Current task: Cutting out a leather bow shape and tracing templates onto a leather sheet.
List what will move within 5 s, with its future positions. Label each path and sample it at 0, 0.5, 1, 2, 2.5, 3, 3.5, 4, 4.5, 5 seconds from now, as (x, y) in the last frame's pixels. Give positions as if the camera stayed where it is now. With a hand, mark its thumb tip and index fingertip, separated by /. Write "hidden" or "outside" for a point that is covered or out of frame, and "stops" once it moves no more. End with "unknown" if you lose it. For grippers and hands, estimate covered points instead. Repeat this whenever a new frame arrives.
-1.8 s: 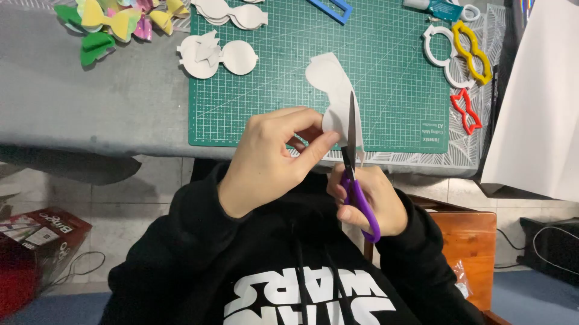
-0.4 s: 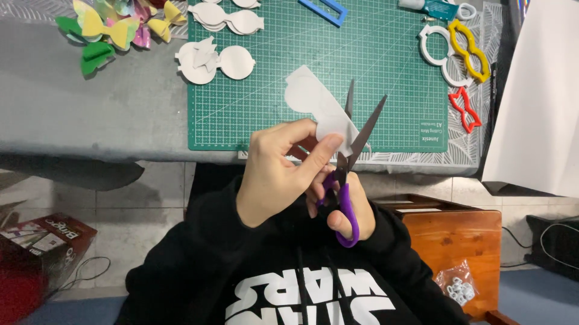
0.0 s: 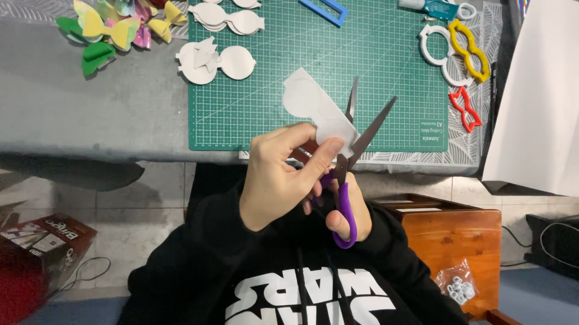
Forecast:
purple-handled scissors: (342, 167) (346, 169) (349, 172) (352, 176) (350, 174) (351, 173) (352, 176) stops
white leather bow piece: (319, 112) (317, 112) (318, 112) (323, 118) (324, 114) (327, 117) (329, 121) (335, 128) (337, 136) (337, 140)
left hand: (339, 144)/(317, 158) (336, 142)/(310, 155) (336, 146)/(315, 152) (333, 152)/(315, 160) (335, 144)/(314, 101) (337, 151)/(316, 80) (333, 156)/(320, 82) (334, 161)/(323, 84) (332, 167)/(330, 94) (331, 162)/(336, 91)
right hand: (334, 223)/(316, 194) (340, 221)/(328, 204) (343, 225)/(337, 208) (348, 227)/(350, 212) (338, 226)/(345, 207) (347, 226)/(345, 204) (351, 231)/(352, 211) (355, 234)/(353, 209) (355, 240)/(363, 217) (358, 240)/(347, 208)

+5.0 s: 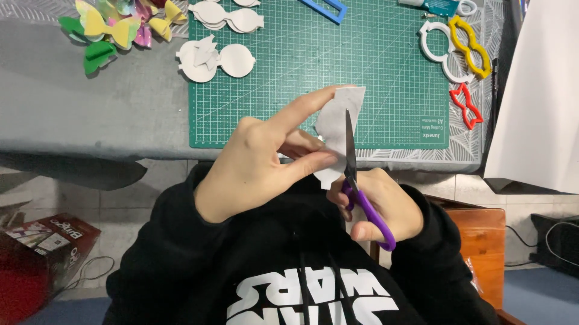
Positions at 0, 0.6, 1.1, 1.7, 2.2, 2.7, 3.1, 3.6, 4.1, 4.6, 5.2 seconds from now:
purple-handled scissors: (351, 178) (350, 180) (350, 179) (351, 181) (351, 182) (349, 175) (343, 169) stops
white leather bow piece: (337, 137) (335, 144) (336, 147) (336, 153) (335, 153) (337, 143) (336, 139) (335, 144) (335, 143) (334, 144) (336, 148)
left hand: (332, 160)/(336, 88) (326, 165)/(340, 90) (326, 169)/(345, 93) (323, 172)/(346, 98) (321, 173)/(346, 104) (326, 151)/(329, 102) (327, 148)/(322, 140) (328, 148)/(328, 140) (332, 148)/(325, 145) (332, 149)/(326, 147) (333, 144)/(327, 143)
right hand: (359, 239)/(348, 207) (355, 239)/(367, 212) (358, 239)/(358, 208) (356, 240)/(376, 209) (356, 236)/(374, 210) (347, 230)/(360, 206) (334, 224)/(338, 203) (344, 222)/(343, 200) (333, 220)/(328, 199) (328, 216)/(329, 197) (328, 219)/(324, 196)

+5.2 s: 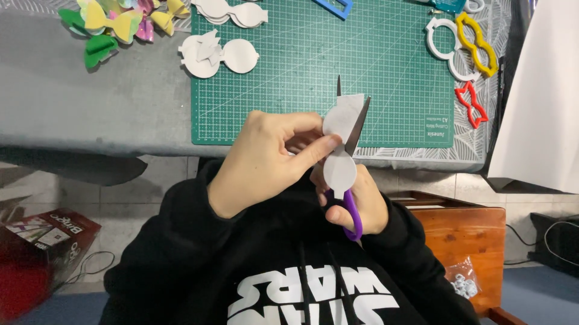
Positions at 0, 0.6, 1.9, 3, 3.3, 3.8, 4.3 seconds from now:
white leather bow piece: (341, 145) (340, 146) (356, 148) (351, 152) (348, 152) (342, 156) (333, 159)
left hand: (338, 141)/(331, 140) (336, 139)/(329, 141) (347, 136)/(331, 150) (343, 139)/(328, 155) (343, 140)/(327, 156) (337, 144)/(324, 158) (332, 149)/(311, 163)
right hand: (332, 217)/(327, 193) (327, 212)/(333, 197) (337, 217)/(322, 175) (342, 217)/(322, 171) (344, 218)/(325, 192) (350, 218)/(330, 201) (342, 227)/(330, 202)

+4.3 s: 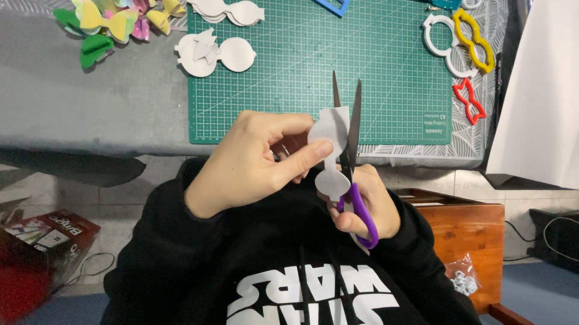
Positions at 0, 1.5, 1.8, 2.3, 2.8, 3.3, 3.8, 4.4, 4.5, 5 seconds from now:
purple-handled scissors: (348, 168) (350, 162) (351, 164) (351, 166) (348, 162) (351, 166) (354, 166) (346, 164) (345, 160) (344, 157)
white leather bow piece: (330, 158) (331, 153) (330, 155) (325, 159) (324, 158) (319, 161) (319, 163) (329, 164) (332, 166) (334, 170)
left hand: (329, 148)/(308, 162) (335, 139)/(327, 141) (333, 143)/(321, 149) (330, 147)/(316, 154) (331, 141)/(329, 139) (328, 144)/(328, 139) (329, 147)/(330, 140) (332, 138)/(335, 134) (335, 138)/(337, 138) (336, 136)/(338, 140)
right hand: (340, 226)/(328, 201) (347, 221)/(339, 191) (346, 220)/(345, 195) (341, 222)/(355, 200) (352, 226)/(344, 188) (349, 223)/(361, 196) (350, 223)/(370, 195) (341, 218)/(343, 196) (332, 216)/(325, 197) (327, 205)/(324, 193)

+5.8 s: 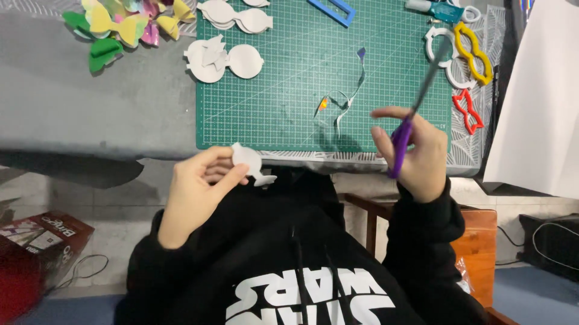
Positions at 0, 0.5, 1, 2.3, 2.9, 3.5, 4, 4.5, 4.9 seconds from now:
purple-handled scissors: (410, 117) (325, 169) (391, 146) hidden (386, 135) stops
white leather bow piece: (252, 168) (201, 148) (206, 56) (220, 162) (227, 156) (243, 87) (248, 70) (254, 69) (257, 70)
stack of large white bow cutouts: (225, 60) (225, 60) (225, 60) (225, 60) (225, 60) (225, 60) (248, 69) (251, 69) (253, 70)
small white bow tail cutouts: (214, 52) (214, 52) hidden (238, 67) (235, 67) (248, 73) (255, 69) hidden hidden
thin leather offcut strip: (348, 101) (346, 136) hidden hidden hidden hidden hidden hidden hidden
left hand: (243, 168)/(241, 155) (185, 145)/(178, 130) (197, 56)/(197, 52) (210, 172)/(210, 167) (222, 166)/(221, 160) (218, 97)/(229, 89) (237, 73)/(209, 61) (243, 90)/(239, 48) (248, 84)/(245, 59)
right hand: (373, 129)/(379, 112) (317, 195)/(333, 149) (378, 171)/(397, 143) (247, 80)/(241, 48) (240, 73)/(241, 59) (245, 45)/(230, 53) (267, 72)/(274, 54) (262, 83)/(273, 53) (261, 85)/(272, 57)

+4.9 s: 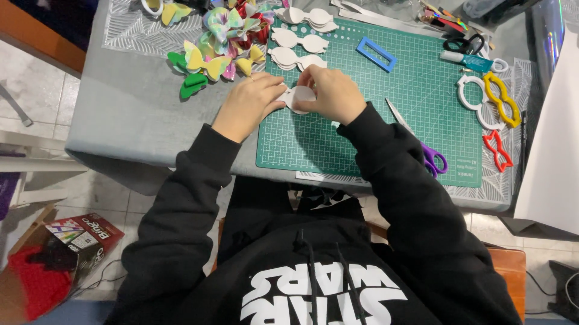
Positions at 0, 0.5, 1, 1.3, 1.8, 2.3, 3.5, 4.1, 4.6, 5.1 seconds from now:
white leather bow piece: (291, 97) (290, 94) (287, 100) (271, 102) (230, 100) (223, 97) (216, 96) stops
stack of large white bow cutouts: (289, 97) (289, 94) (285, 101) (271, 104) (229, 101) (223, 98) (216, 97) stops
stack of medium white bow cutouts: (297, 60) (297, 60) (297, 60) (297, 60) (297, 60) (298, 60) (287, 76) (208, 130) (208, 128) (204, 127)
left hand: (283, 108)/(284, 88) (288, 116)/(279, 86) (285, 111)/(276, 88) (265, 104)/(266, 91) (226, 95)/(226, 84) (221, 91)/(219, 79) (289, 88)/(285, 47) (213, 125)/(210, 114) (209, 122)/(202, 110) (205, 124)/(193, 108)
right hand: (294, 110)/(305, 88) (297, 104)/(303, 84) (298, 107)/(297, 95) (288, 108)/(287, 96) (281, 100)/(275, 86) (315, 63)/(330, 56) (308, 80)/(311, 67) (247, 128)/(250, 117) (315, 40)/(322, 27) (317, 57)/(329, 37)

